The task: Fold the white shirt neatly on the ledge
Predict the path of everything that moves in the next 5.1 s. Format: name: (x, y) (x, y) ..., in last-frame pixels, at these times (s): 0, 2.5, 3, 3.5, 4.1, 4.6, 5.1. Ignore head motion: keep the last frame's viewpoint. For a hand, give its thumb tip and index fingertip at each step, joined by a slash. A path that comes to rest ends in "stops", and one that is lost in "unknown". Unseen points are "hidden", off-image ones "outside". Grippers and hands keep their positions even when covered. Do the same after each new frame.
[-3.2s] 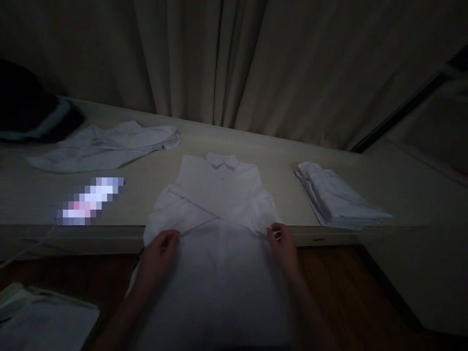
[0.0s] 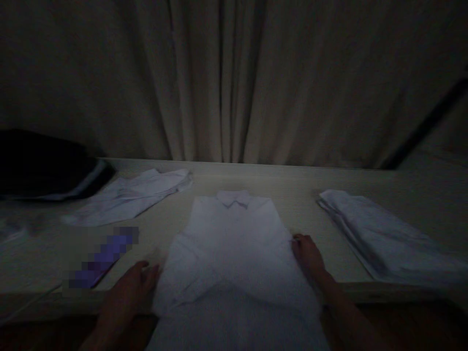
white collared shirt: (234, 278) hidden hidden (226, 302) (228, 259) stops

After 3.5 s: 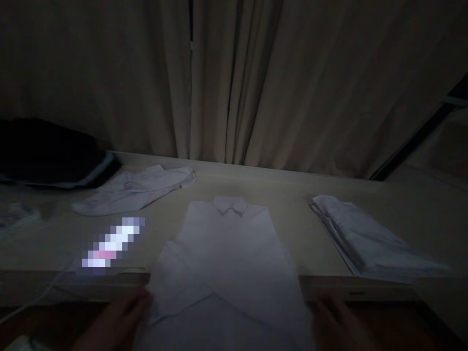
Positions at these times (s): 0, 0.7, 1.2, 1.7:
white collared shirt: (227, 285) (227, 252) stops
left hand: (151, 296)/(148, 297) (196, 201)/(191, 207) (192, 201)/(187, 207) (202, 211)/(197, 206)
right hand: (319, 303)/(316, 299) (274, 210)/(267, 208) (269, 207)/(266, 209) (263, 209)/(263, 204)

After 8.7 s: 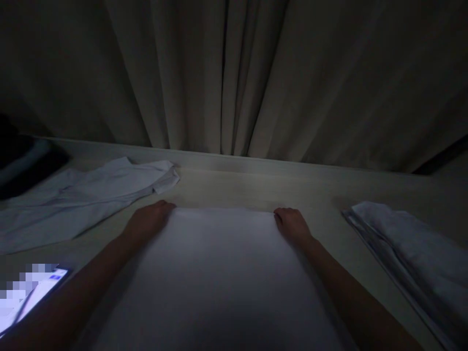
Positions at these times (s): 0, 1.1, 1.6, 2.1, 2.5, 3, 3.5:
white collared shirt: (223, 278) (216, 285) (213, 310) (224, 307) stops
left hand: (162, 211)/(173, 207) (191, 252)/(187, 226) outside outside outside outside outside
right hand: (277, 214)/(276, 217) (252, 238)/(256, 217) outside/(294, 331) outside outside outside outside

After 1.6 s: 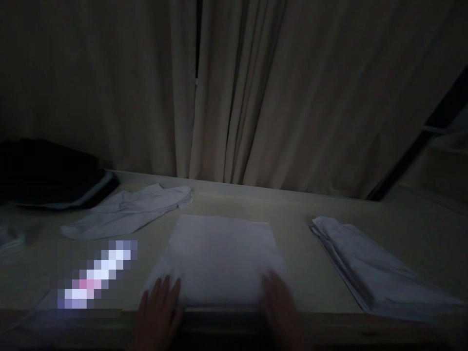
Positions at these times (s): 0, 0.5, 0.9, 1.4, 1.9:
left hand: (178, 310)/(178, 286) outside/(169, 335) outside/(172, 335) outside/(172, 336) outside/(174, 333)
right hand: (266, 302)/(264, 280) outside/(273, 335) outside/(273, 332) outside/(273, 333) outside/(273, 329)

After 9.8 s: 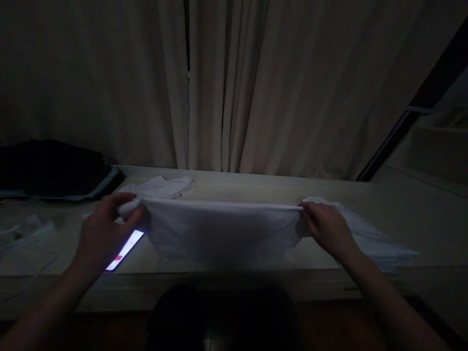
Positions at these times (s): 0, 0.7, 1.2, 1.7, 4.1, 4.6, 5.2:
white collared shirt: (222, 232) (224, 242) (224, 245) (223, 252) (224, 263) (222, 269) (223, 270)
left hand: (144, 207)/(134, 197) (186, 233)/(183, 228) (167, 267)/(163, 281) (150, 272)/(150, 276) (154, 293)/(156, 301) (145, 292)/(146, 295) (180, 227)/(177, 230)
right hand: (303, 213)/(299, 208) (275, 223)/(270, 220) (280, 250)/(285, 254) (293, 259)/(292, 257) (294, 269)/(293, 273) (297, 272)/(294, 276) (278, 227)/(279, 230)

